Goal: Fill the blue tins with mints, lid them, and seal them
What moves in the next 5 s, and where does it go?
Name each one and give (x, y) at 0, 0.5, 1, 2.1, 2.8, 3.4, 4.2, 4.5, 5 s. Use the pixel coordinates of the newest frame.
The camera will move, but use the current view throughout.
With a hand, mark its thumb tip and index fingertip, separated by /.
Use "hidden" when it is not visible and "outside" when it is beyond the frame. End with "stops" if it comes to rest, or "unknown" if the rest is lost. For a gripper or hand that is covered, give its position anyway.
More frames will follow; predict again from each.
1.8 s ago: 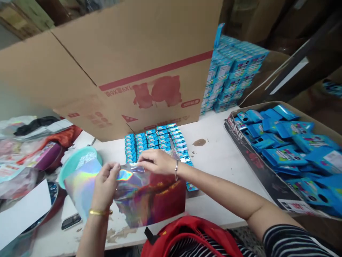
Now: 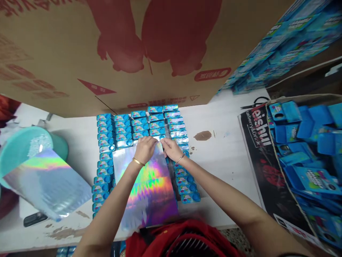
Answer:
holographic sticker sheet: (145, 186) (145, 182) (142, 180) (142, 173) (142, 173) (142, 176) (141, 175) stops
holographic seal strip: hidden hidden (160, 145) (184, 153) (183, 153) hidden hidden hidden (183, 153)
holographic seal strip: hidden hidden hidden hidden hidden hidden (158, 149) (167, 167) (195, 169)
left hand: (156, 143)/(158, 142) (158, 142)/(161, 140) (161, 152)/(162, 150) (180, 153)/(179, 155) (180, 154)/(178, 153) (157, 138)/(157, 136) (159, 155)/(158, 155) (162, 169)/(155, 172) (189, 168)/(183, 170)
right hand: (160, 141)/(162, 147) (162, 140)/(163, 145) (162, 139)/(163, 144) (196, 152)/(196, 157) (195, 159)/(188, 154) (160, 136)/(160, 136) (161, 135)/(161, 137) (181, 147)/(171, 151) (206, 162)/(203, 168)

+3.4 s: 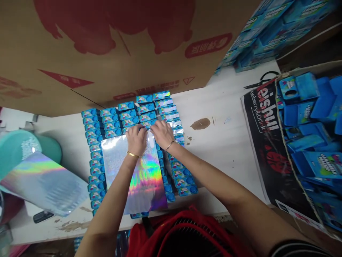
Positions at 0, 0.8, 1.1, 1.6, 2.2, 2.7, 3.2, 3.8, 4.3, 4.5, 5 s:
holographic seal strip: hidden (149, 145) (155, 166) (187, 165) (185, 154) (182, 154) hidden hidden (180, 156) stops
holographic seal strip: hidden hidden hidden hidden hidden hidden hidden hidden (161, 179) (185, 184) (188, 165)
left hand: (147, 132)/(148, 130) (150, 151)/(149, 151) (149, 170)/(143, 173) (182, 165)/(175, 166) (179, 156)/(176, 158) (178, 154)/(170, 150) (143, 140)/(143, 135) (141, 141)/(143, 139) (153, 178)/(146, 179) (177, 181)/(171, 181) (181, 163)/(180, 165)
right hand: (150, 130)/(151, 130) (152, 129)/(152, 130) (170, 143)/(162, 147) (200, 157)/(198, 162) (194, 152)/(194, 155) (190, 154)/(190, 152) (170, 145)/(165, 137) (145, 134)/(143, 131) (173, 171)/(166, 174) (193, 183)/(193, 188) (195, 162)/(195, 166)

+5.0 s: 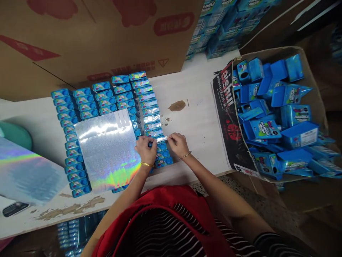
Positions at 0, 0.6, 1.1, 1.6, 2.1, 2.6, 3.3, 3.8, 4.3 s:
holographic seal strip: hidden hidden hidden hidden hidden (108, 143) (162, 148) (161, 148) hidden
left hand: (155, 140)/(154, 142) (150, 140)/(150, 139) (108, 117)/(110, 115) (109, 127)/(111, 125) (109, 119)/(111, 118) (99, 146)/(95, 149) (156, 149)/(155, 151) (156, 148)/(152, 144) (99, 127)/(100, 121)
right hand: (167, 138)/(168, 142) (168, 139)/(165, 132) (115, 124)/(112, 119) (116, 123)/(113, 120) (115, 123)/(113, 121) (117, 125)/(115, 124) (170, 146)/(171, 153) (170, 147)/(166, 145) (123, 132)/(120, 125)

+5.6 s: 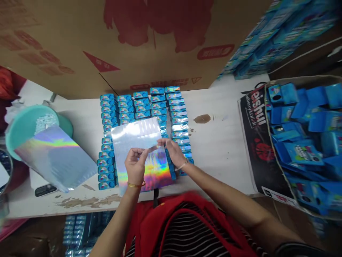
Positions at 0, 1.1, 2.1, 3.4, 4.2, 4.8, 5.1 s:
holographic seal strip: (153, 148) (190, 159) hidden hidden (187, 160) (187, 160) hidden
holographic seal strip: hidden hidden hidden (196, 179) (195, 169) (191, 167) hidden
left hand: (147, 150)/(142, 153) (185, 160)/(182, 157) (135, 125)/(135, 122) (189, 180)/(181, 179) (188, 170)/(187, 172) (188, 179)/(191, 172) (191, 178)/(193, 155)
right hand: (164, 139)/(156, 143) (197, 159)/(196, 157) (139, 122)/(137, 121) unknown

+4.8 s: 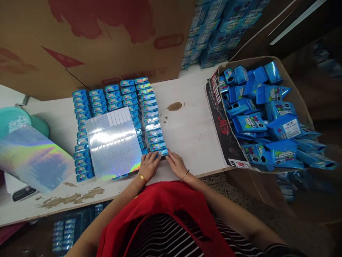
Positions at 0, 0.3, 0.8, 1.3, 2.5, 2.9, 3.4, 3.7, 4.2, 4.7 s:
holographic sticker sheet: (114, 143) (114, 143) (114, 143) (114, 143) (114, 143) (112, 150) (130, 111) (129, 126) (127, 152) (128, 152)
row of blue tins: (151, 116) (149, 120) (151, 124) (153, 125) (172, 125) (175, 116) stops
left hand: (158, 162)/(163, 157) (162, 162)/(161, 140) (161, 158)/(160, 137) (163, 158)/(163, 137) (176, 154)/(175, 132) (96, 121)/(96, 119) unknown
right hand: (168, 158)/(165, 151) (155, 121)/(160, 110) (133, 93)/(133, 84) (135, 94)/(134, 85) (150, 94)/(154, 82) (110, 120)/(109, 114) (105, 114)/(112, 114) unknown

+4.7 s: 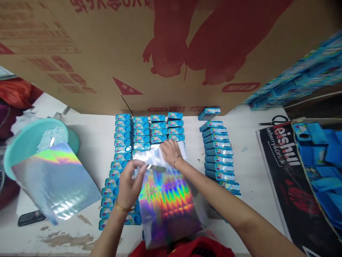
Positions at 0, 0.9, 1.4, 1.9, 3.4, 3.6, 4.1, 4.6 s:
holographic sticker sheet: (168, 194) (167, 176) (167, 176) (167, 176) (172, 181) (178, 162) stops
holographic seal strip: (157, 168) (182, 119) (179, 111) (176, 114) stops
holographic seal strip: hidden hidden hidden hidden (164, 153) (162, 141) (179, 121) (178, 121)
left hand: (146, 166)/(145, 166) (176, 118)/(171, 121) (173, 110)/(172, 111) (173, 113)/(166, 108) (159, 156)/(156, 156) (154, 140)/(150, 143) (173, 120)/(171, 123) (174, 121)/(169, 119)
right hand: (160, 147)/(160, 148) (188, 117)/(187, 124) (186, 112)/(185, 117) (184, 121)/(180, 115) (165, 141)/(164, 142) (171, 140)/(165, 142) (185, 121)/(186, 127) (185, 120)/(183, 123)

